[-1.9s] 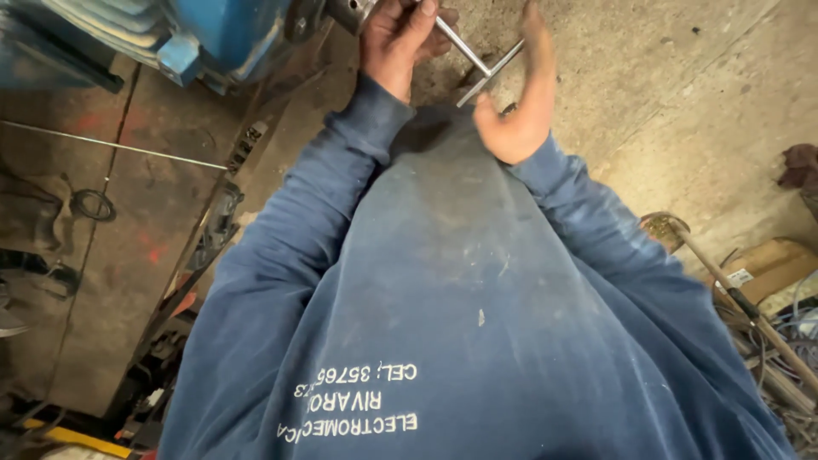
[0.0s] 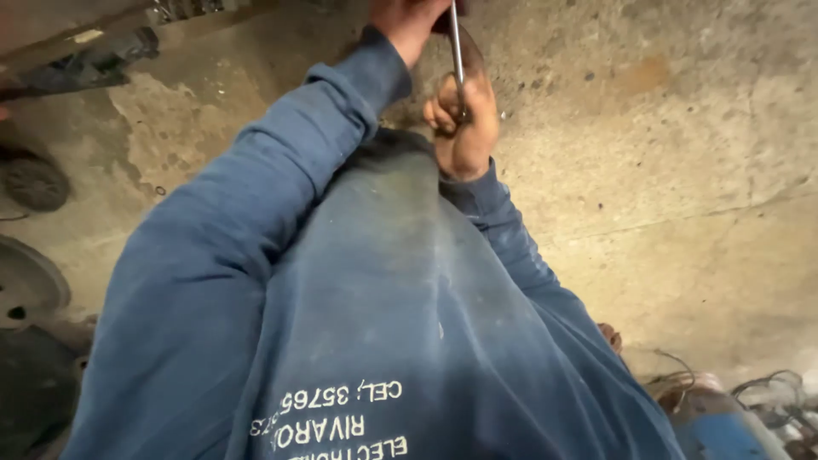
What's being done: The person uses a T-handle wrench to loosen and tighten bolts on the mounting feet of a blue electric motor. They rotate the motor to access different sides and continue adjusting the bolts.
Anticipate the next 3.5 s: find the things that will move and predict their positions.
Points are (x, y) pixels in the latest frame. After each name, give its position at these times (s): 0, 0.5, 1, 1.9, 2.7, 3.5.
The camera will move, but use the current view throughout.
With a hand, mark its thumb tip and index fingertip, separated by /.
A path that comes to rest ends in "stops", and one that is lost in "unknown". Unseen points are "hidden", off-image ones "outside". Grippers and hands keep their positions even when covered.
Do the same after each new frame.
silver T-handle wrench: (456, 51) (460, 46) (468, 26) (463, 87) outside outside
left hand: outside/(459, 0) outside outside (459, 55)/(481, 80) outside outside
right hand: (479, 76)/(464, 68) (437, 87)/(476, 39) (443, 87)/(481, 18) (464, 161)/(471, 63) outside (456, 21)/(479, 5)

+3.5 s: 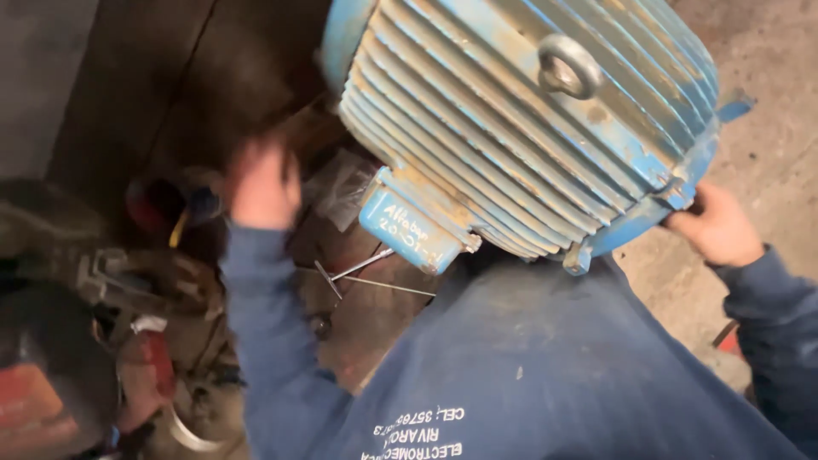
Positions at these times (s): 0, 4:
blue finned electric motor: (530, 121) (507, 53)
left hand: (296, 162)/(282, 133) (698, 39)/(575, 101)
right hand: (659, 214)/(656, 191) outside

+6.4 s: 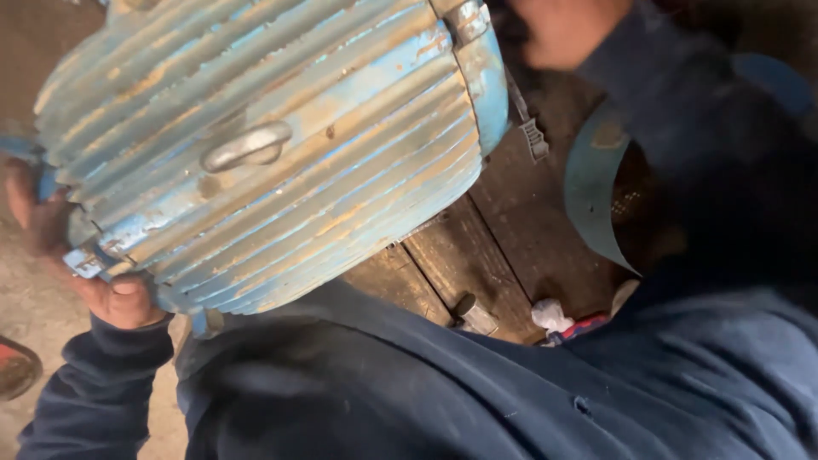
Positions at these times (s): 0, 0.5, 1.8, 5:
blue finned electric motor: (262, 141) (290, 156) (256, 143) (344, 98)
left hand: (134, 283)/(65, 192) (141, 296)/(58, 202) outside (352, 196)/(379, 177)

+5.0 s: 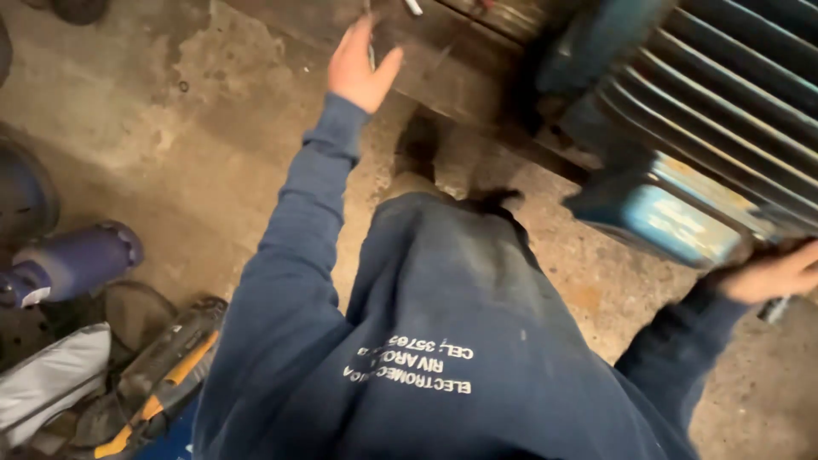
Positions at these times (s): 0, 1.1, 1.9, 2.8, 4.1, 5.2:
silver T-handle wrench: (371, 38) (319, 282) (529, 144) (533, 124) (534, 126) (539, 133)
left hand: (393, 52)/(367, 24) (323, 281)/(310, 282) (494, 110)/(505, 95) (502, 105)/(509, 106) (499, 98)/(510, 102) (523, 106)/(526, 105)
right hand: (813, 252)/(790, 262) (468, 266)/(461, 246) (554, 180)/(541, 157) (552, 167)/(553, 143) (564, 152)/(548, 130) (565, 187)/(581, 140)

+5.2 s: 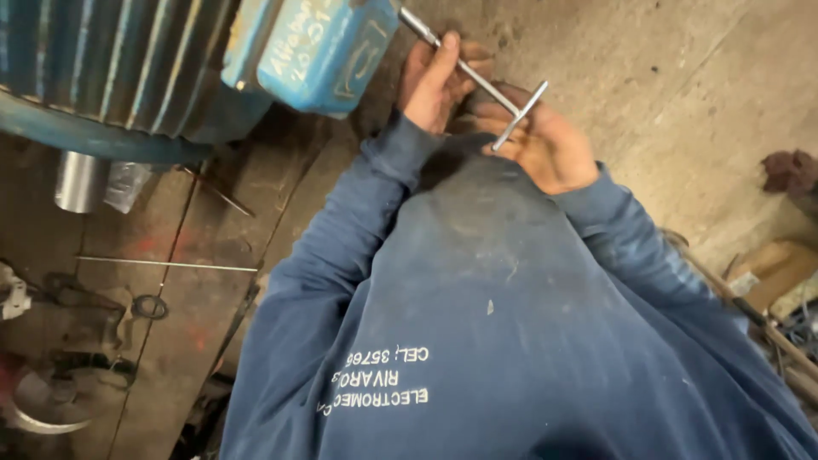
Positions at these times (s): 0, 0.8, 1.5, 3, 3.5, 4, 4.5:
left hand: (449, 45)/(459, 42) (452, 49)/(455, 47) (449, 44)/(455, 39) (455, 54)/(467, 35) (471, 61)/(477, 53) (474, 61)/(480, 35) (466, 38)/(498, 39)
right hand: (506, 132)/(514, 70) (530, 102)/(511, 76) (517, 132)/(513, 68) (536, 111)/(489, 119) (490, 166)/(485, 142) (517, 173)/(511, 115) (509, 172)/(491, 138)

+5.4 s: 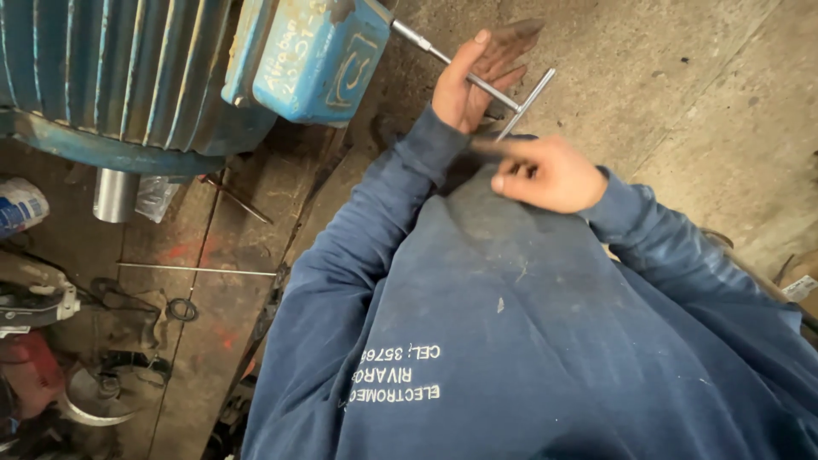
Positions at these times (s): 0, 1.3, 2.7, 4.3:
silver T-handle wrench: (465, 73) (404, 159) outside (400, 0)
left hand: (481, 35)/(525, 23) (438, 150)/(454, 138) outside outside
right hand: (504, 173)/(492, 135) (436, 18)/(447, 38) (486, 40)/(464, 11) (481, 32)/outside

